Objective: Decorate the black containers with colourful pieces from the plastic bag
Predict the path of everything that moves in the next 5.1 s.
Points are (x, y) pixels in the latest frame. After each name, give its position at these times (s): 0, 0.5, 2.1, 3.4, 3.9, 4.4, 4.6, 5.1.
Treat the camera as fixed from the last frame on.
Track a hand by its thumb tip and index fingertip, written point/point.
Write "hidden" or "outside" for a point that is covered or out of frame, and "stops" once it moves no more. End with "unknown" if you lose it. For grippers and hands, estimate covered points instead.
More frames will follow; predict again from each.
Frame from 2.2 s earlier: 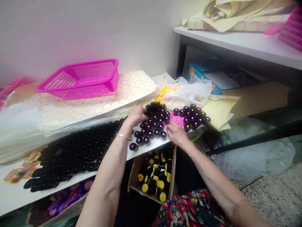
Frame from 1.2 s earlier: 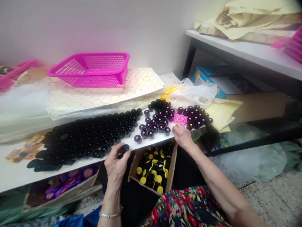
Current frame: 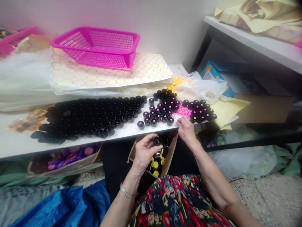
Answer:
small black round container: (157, 141) (163, 145) (149, 97) (147, 103) stops
small black round container: hidden hidden hidden hidden (156, 94) (153, 87) (153, 95) (163, 131)
left hand: (162, 147)/(157, 136) (171, 151)/(169, 141) (151, 100)/(150, 98) (147, 107)/(146, 106) (157, 98)/(155, 97) (155, 90)/(154, 89) (155, 98)/(154, 93) (167, 136)/(164, 125)
right hand: (178, 123)/(176, 126) (170, 145)/(167, 146) (178, 119)/(175, 118) (178, 120)/(174, 118) (177, 118)/(174, 120) (177, 119)/(174, 120) (177, 119)/(174, 120) (180, 122)/(176, 124)

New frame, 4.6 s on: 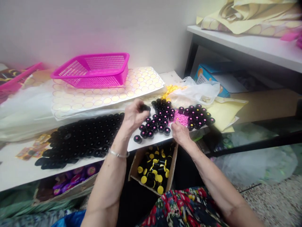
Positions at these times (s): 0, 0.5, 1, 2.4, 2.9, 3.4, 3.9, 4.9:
small black round container: (145, 108) (159, 145) (162, 149) (134, 144) (139, 138) stops
small black round container: hidden hidden hidden hidden hidden hidden (157, 105) (161, 143)
left hand: (148, 112)/(146, 107) (164, 150)/(159, 138) (167, 154)/(168, 146) (140, 144)/(133, 139) (142, 142)/(135, 135) (154, 112)/(153, 111) (157, 108)/(155, 108) (169, 148)/(169, 140)
right hand: (175, 128)/(172, 129) (176, 132)/(173, 134) (168, 150)/(164, 152) (175, 125)/(172, 125) (171, 126)/(167, 127) (173, 127)/(172, 129) (174, 126)/(172, 128) (169, 143)/(164, 146)

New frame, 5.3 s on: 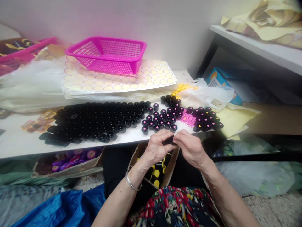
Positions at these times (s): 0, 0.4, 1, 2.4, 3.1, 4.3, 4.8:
small black round container: (169, 140) (168, 141) (164, 143) (139, 128) stops
small black round container: hidden hidden hidden (167, 100) (173, 107) (168, 147) (168, 148)
left hand: (178, 147)/(178, 138) (179, 147)/(178, 137) (175, 149)/(173, 140) (144, 132)/(141, 126) (156, 137)/(155, 128) (172, 150)/(168, 143) (172, 151)/(169, 145)
right hand: (178, 141)/(172, 143) (176, 140)/(173, 143) (172, 142)/(167, 146) (174, 105)/(170, 107) (172, 109)/(173, 109) (181, 128)/(180, 129) (182, 127)/(179, 129)

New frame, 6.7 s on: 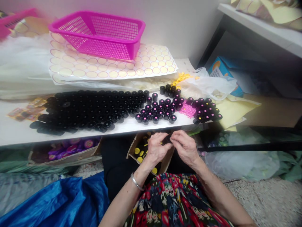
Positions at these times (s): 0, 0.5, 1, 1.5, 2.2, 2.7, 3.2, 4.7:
small black round container: (167, 139) (167, 139) (166, 140) (166, 141) (158, 136) (133, 123) (138, 120) (138, 120)
left hand: (170, 143)/(170, 137) (170, 143)/(170, 138) (170, 144)/(171, 139) (169, 145)/(170, 140) (162, 143)/(157, 134) (138, 125)/(133, 121) (137, 124)/(128, 117) (166, 93)/(166, 87)
right hand: (174, 140)/(170, 141) (173, 141)/(169, 143) (172, 142)/(169, 144) (173, 142)/(167, 144) (170, 134)/(169, 134) (171, 123)/(176, 124) (178, 122)/(179, 122) (180, 113)/(177, 112)

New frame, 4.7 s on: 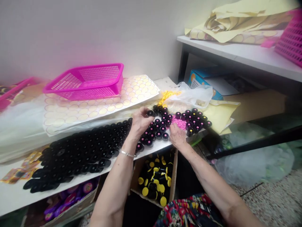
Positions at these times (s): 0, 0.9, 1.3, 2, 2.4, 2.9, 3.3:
small black round container: (150, 113) (162, 156) (163, 161) (163, 165) (158, 165) (125, 158) (126, 154)
left hand: (153, 118)/(152, 112) (168, 161)/(163, 153) (169, 163)/(167, 156) (171, 167)/(168, 160) (163, 170)/(157, 160) (130, 157)/(123, 155) (128, 159)/(120, 155)
right hand: (173, 130)/(170, 129) (175, 137)/(174, 140) (168, 161)/(166, 163) (168, 164)/(166, 167) (167, 159)/(166, 159) (175, 132)/(173, 132) (176, 134)/(173, 134)

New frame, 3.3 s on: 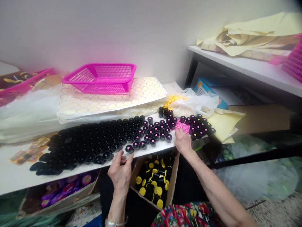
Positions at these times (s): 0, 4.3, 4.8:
small black round container: hidden outside (157, 174)
left hand: (131, 154)/(123, 149) (8, 194)/outside (163, 180)/(160, 169)
right hand: (179, 137)/(176, 136) (175, 135)/(177, 139) (166, 172)/(165, 173)

